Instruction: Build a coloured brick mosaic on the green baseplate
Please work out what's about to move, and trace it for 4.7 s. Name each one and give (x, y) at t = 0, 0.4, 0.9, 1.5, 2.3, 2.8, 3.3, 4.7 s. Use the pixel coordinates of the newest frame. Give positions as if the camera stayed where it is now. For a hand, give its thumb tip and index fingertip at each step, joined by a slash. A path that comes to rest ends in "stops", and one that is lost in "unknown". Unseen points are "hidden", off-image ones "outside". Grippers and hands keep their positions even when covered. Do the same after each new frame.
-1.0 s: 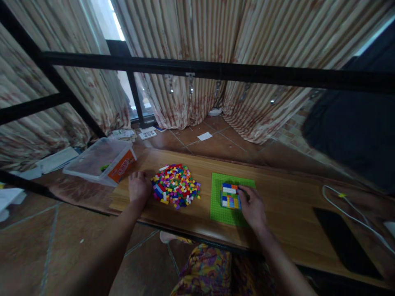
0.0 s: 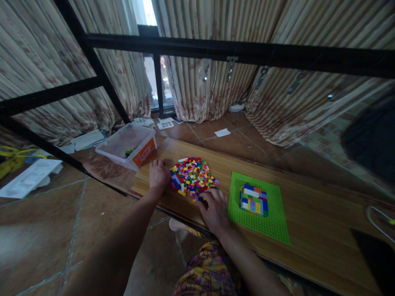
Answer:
small purple brick: hidden hidden (201, 197) (264, 195) (263, 193) (261, 189) (258, 189) (263, 190)
right hand: (199, 201)/(199, 197) (216, 196)/(213, 194) (203, 199)/(200, 199) (265, 199)/(260, 197) (266, 194)/(262, 192) (262, 189)/(258, 186) (261, 189)/(257, 188) (263, 186)/(256, 188)

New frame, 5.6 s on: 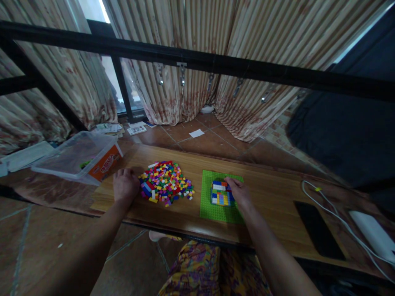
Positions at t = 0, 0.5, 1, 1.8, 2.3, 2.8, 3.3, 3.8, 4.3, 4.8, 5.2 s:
small pink brick: hidden hidden hidden (188, 195) (194, 195) (227, 189) stops
right hand: (226, 178)/(223, 181) (222, 179)/(221, 183) (218, 180)/(219, 184) (189, 199)/(187, 199) (197, 197)/(194, 197) (230, 191)/(226, 190) (230, 191)/(228, 189) (230, 188)/(231, 186) (231, 188)/(231, 186) (227, 187)/(230, 184) (227, 187)/(229, 184)

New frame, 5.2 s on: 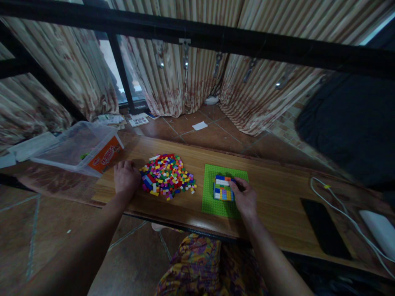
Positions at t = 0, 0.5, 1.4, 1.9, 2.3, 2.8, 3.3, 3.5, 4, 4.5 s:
right hand: (231, 181)/(233, 178) (238, 177)/(234, 179) (234, 186)/(232, 186) (232, 187)/(232, 187) (233, 181)/(233, 179) (231, 181)/(231, 179) (243, 175)/(236, 175) (234, 174)/(230, 174) (231, 175)/(227, 177) (199, 185)/(196, 181)

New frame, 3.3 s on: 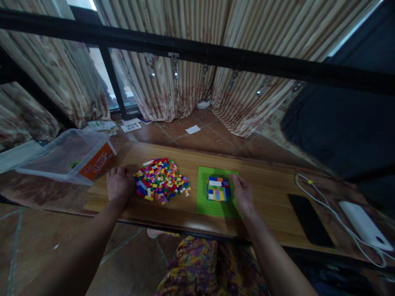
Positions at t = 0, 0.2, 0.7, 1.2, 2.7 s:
right hand: (234, 176)/(228, 176) (226, 175)/(223, 175) (223, 176)/(220, 179) (193, 187)/(190, 184) (148, 203)/(145, 198)

